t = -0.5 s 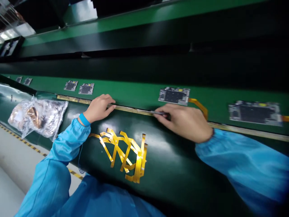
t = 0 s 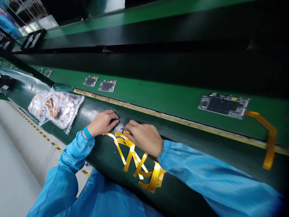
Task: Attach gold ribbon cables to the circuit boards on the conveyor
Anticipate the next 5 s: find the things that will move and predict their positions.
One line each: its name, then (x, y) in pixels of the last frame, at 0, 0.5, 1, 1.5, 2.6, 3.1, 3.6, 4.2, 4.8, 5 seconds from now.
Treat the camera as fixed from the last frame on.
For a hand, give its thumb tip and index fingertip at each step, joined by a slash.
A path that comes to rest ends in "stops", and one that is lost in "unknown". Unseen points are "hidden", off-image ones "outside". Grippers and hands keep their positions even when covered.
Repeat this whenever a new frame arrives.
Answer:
metal tweezers: (125, 130) (135, 127) (140, 114) (147, 93) (152, 90) (153, 91) (154, 91) (157, 92) (165, 93) (168, 93)
gold ribbon cable: hidden (128, 135) (130, 127) (142, 109) (151, 107) (152, 108) (153, 109) (157, 109) (163, 109) (165, 110)
circuit board: (107, 86) (107, 86) (107, 86) (120, 86) (133, 90) (135, 90) (136, 90) (138, 91) (141, 91) (143, 92)
left hand: (117, 120)/(117, 120) (125, 133)/(126, 133) (126, 117)/(124, 118) (120, 90)/(121, 92) (131, 102)/(135, 98) (132, 104)/(136, 100) (133, 104)/(137, 100) (141, 107)/(143, 98) (153, 110)/(152, 97) (155, 111)/(153, 98)
right hand: (126, 134)/(127, 132) (127, 129)/(130, 132) (127, 114)/(131, 118) (138, 95)/(139, 99) (145, 93)/(145, 94) (146, 95)/(146, 95) (148, 95)/(147, 96) (148, 96)/(150, 97) (155, 93)/(156, 96) (160, 93)/(159, 95)

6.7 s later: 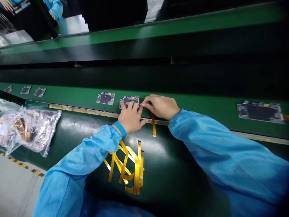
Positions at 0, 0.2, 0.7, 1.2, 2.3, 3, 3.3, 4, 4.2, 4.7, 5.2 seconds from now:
metal tweezers: (148, 103) (150, 103) (119, 135) (113, 142) (149, 107) (157, 101) (141, 100) (135, 98) (136, 98) (138, 99) (143, 99)
gold ribbon cable: (153, 121) (155, 121) (232, 116) stops
gold ribbon cable: hidden hidden hidden hidden (141, 123) (159, 117) (148, 115) (136, 113) (137, 114) (139, 114) (144, 115)
circuit board: (130, 102) (130, 102) (187, 104) stops
circuit board: (106, 98) (106, 98) (106, 98) (106, 98) (123, 100) (125, 96) (117, 95) (121, 97) (122, 98) (125, 97) (129, 98)
left hand: (146, 119)/(141, 106) (148, 119)/(144, 105) (111, 108)/(113, 109) (113, 109)/(114, 111) (121, 107)/(121, 109) (125, 100)/(123, 100) (114, 99)/(114, 100) (118, 107)/(121, 104) (120, 107)/(122, 104) (121, 109)/(124, 106) (127, 110)/(129, 107)
right hand: (142, 103)/(142, 105) (144, 103)/(144, 105) (117, 137)/(115, 137) (110, 143)/(112, 143) (138, 110)/(138, 110) (143, 103)/(145, 104) (132, 103)/(133, 105) (130, 101)/(129, 101) (131, 101)/(130, 101) (133, 102)/(133, 102) (135, 102)/(137, 103)

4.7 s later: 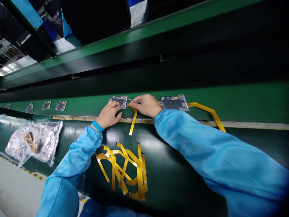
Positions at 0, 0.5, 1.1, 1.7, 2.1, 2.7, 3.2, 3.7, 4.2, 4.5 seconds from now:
metal tweezers: (135, 101) (139, 100) (144, 99) (152, 99) (154, 100) (148, 112) (111, 147) (106, 151) (100, 151) hidden
gold ribbon cable: (135, 116) (140, 117) (146, 116) (153, 114) (159, 119) (162, 124) stops
circuit board: (119, 102) (123, 101) (127, 102) (131, 101) (135, 102) (138, 111) stops
left hand: (119, 113)/(122, 109) (125, 113)/(127, 110) (133, 115)/(133, 108) (147, 117)/(142, 105) (151, 117)/(146, 104) (124, 110)/(125, 108) (108, 113)/(110, 113) (100, 108)/(102, 108) (75, 104)/(81, 103) (69, 104)/(75, 104)
right hand: (130, 104)/(131, 105) (133, 104)/(134, 105) (139, 103)/(139, 104) (145, 100)/(145, 104) (146, 102)/(147, 103) (141, 112)/(142, 113) (111, 149)/(112, 148) (105, 153)/(107, 152) (100, 152)/(103, 151) (96, 150)/(97, 147)

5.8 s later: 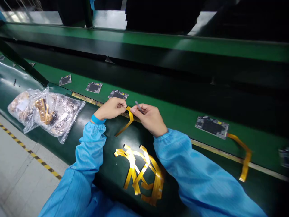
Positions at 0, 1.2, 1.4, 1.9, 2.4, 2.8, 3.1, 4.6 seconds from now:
metal tweezers: (140, 108) (142, 104) (142, 103) (144, 103) (148, 104) (152, 105) (154, 107) (153, 125)
gold ribbon cable: (130, 122) (145, 117) (143, 116) (146, 118) (152, 120) (155, 122) (156, 123) (204, 129)
circuit board: (118, 95) (131, 99) (131, 99) (132, 100) (135, 101) (138, 101) (140, 102) (174, 111)
left hand: (123, 109)/(123, 111) (127, 100)/(127, 104) (127, 102)/(128, 105) (128, 107)/(131, 106) (131, 109)/(134, 108) (138, 114)/(139, 110) (145, 120)/(146, 110) outside
right hand: (128, 109)/(131, 111) (137, 105)/(135, 106) (137, 105)/(136, 106) (140, 106)/(139, 106) (144, 106)/(142, 108) (147, 107)/(144, 108) (149, 108)/(147, 109) (150, 128)/(147, 124)

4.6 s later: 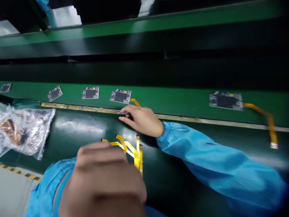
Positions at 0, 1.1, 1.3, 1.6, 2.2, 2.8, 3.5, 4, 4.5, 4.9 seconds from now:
metal tweezers: (125, 113) (126, 136) (131, 124) (140, 105) (132, 97) (125, 94) (128, 93) (133, 95) (136, 95) (141, 96)
gold ribbon cable: hidden hidden hidden (136, 121) (129, 112) (125, 108) (130, 109) (133, 110) (140, 115) (145, 114)
circuit board: (91, 93) (91, 93) (91, 93) (106, 92) (109, 93) (112, 94) (114, 93) (118, 94) (122, 94) (125, 95)
right hand: (122, 117)/(120, 114) (123, 136)/(123, 139) (124, 122)/(124, 124) (128, 107)/(131, 110) (122, 99)/(123, 99) (121, 95)/(120, 97) (124, 96)/(123, 98) (128, 96)/(127, 98) (131, 95)/(129, 96) (136, 96)/(136, 98)

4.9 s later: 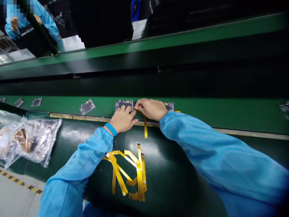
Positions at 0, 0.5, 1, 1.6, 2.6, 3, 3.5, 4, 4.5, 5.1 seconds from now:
metal tweezers: (140, 106) (115, 144) (113, 151) (124, 128) (127, 108) (126, 108) (127, 104) (130, 104) (130, 105) (134, 105)
gold ribbon cable: (145, 124) (163, 118) stops
gold ribbon cable: hidden hidden hidden (116, 140) (123, 120) (123, 120) (126, 117) (129, 117) (132, 118) (137, 118)
circuit board: (87, 107) (87, 107) (87, 107) (87, 107) (106, 107) (107, 107) (110, 106) (113, 105) (116, 106) (118, 107)
left hand: (136, 120)/(135, 111) (110, 108)/(112, 110) (110, 107)/(111, 110) (112, 109)/(112, 113) (107, 110)/(107, 108) (103, 113)/(107, 104) (113, 108)/(112, 108) (116, 107)/(115, 107) (115, 113)/(116, 112) (122, 117)/(122, 112)
right hand: (136, 107)/(136, 108) (114, 145)/(114, 145) (113, 152)/(114, 153) (114, 131)/(118, 133) (118, 109)/(120, 112) (118, 107)/(119, 109) (121, 105)/(121, 106) (124, 105)/(124, 106) (123, 107)/(125, 107) (128, 107)/(128, 108)

